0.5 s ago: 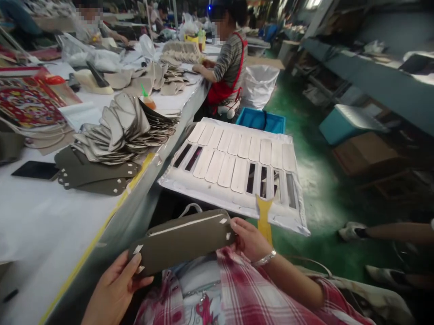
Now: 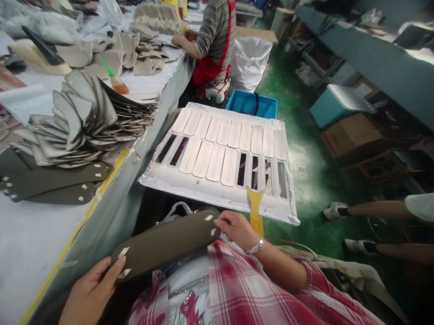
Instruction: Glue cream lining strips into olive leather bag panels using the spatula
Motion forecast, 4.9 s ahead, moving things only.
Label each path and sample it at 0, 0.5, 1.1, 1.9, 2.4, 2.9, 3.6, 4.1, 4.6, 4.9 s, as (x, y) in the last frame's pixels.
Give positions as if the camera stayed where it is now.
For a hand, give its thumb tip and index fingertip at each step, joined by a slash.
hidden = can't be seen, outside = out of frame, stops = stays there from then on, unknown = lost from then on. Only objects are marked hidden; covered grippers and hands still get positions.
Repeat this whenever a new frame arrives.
olive leather base panel with metal studs: (167, 243) (165, 242) (166, 243) (163, 246) (170, 240) (168, 243) (166, 244) (155, 243) (152, 246) (152, 245)
right hand: (217, 221)/(221, 228) (214, 221)/(220, 229) (204, 222)/(215, 230) (214, 222)/(220, 229) (217, 220)/(223, 227) (215, 221)/(223, 224) (205, 216)/(214, 212) (126, 276)/(121, 237) (126, 275)/(121, 239) (121, 279)/(116, 241)

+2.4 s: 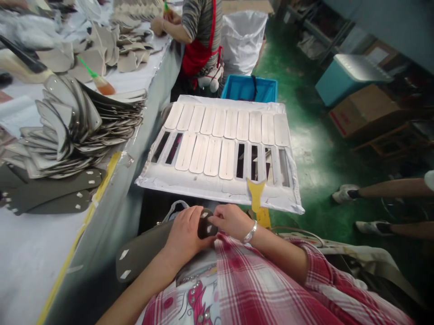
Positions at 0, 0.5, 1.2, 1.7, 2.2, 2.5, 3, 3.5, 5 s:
olive leather base panel with metal studs: (163, 243) (162, 246) (159, 247) (148, 246) (145, 250) (145, 249) (154, 246) (153, 248) (169, 240)
olive handbag with cream base strip: (171, 219) (171, 219) (171, 219) (171, 219) (171, 219) (171, 219) (171, 219) (170, 218) (183, 240)
left hand: (215, 236)/(205, 210) (213, 236)/(204, 208) (144, 270)/(136, 251) (105, 266)/(106, 274) (108, 264)/(100, 271) (108, 265)/(100, 271) (109, 264)/(111, 250) (188, 256)/(180, 215) (154, 268)/(149, 232)
right hand: (211, 218)/(218, 224) (209, 219)/(218, 221) (198, 216)/(207, 211) (124, 279)/(116, 242) (124, 278)/(117, 244) (119, 283)/(111, 247) (121, 285)/(113, 247) (214, 210)/(214, 198) (202, 220)/(202, 204)

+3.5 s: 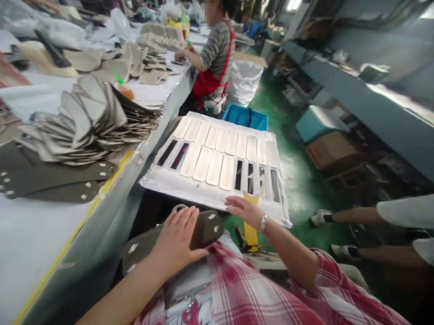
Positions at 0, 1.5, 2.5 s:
olive leather base panel with metal studs: (172, 239) (184, 234) (180, 249)
olive handbag with cream base strip: (175, 218) (185, 243) (195, 234)
left hand: (204, 250)/(199, 211) (167, 261)/(165, 225) (170, 280)/(163, 224)
right hand: (229, 209)/(225, 200) (217, 219)/(215, 205) (170, 222)/(173, 216)

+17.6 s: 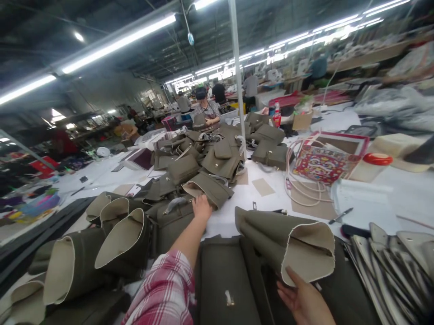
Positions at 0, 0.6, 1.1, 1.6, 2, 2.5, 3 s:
open-bottomed olive bag with cream interior: (285, 239) (275, 233) (276, 235) (273, 236) (284, 236) (272, 229) (272, 229)
open-bottomed olive bag with cream interior: (209, 190) (209, 189) (212, 194) (218, 209) (227, 230) (213, 219) (213, 219)
left hand: (212, 209)/(206, 198) (219, 206)/(219, 200) (224, 211)/(223, 205) unknown
right hand: (281, 268)/(288, 269) (272, 257)/(276, 255) (274, 257)/(272, 267) (273, 264)/(267, 248) (273, 265)/(271, 253) outside outside/(252, 306)

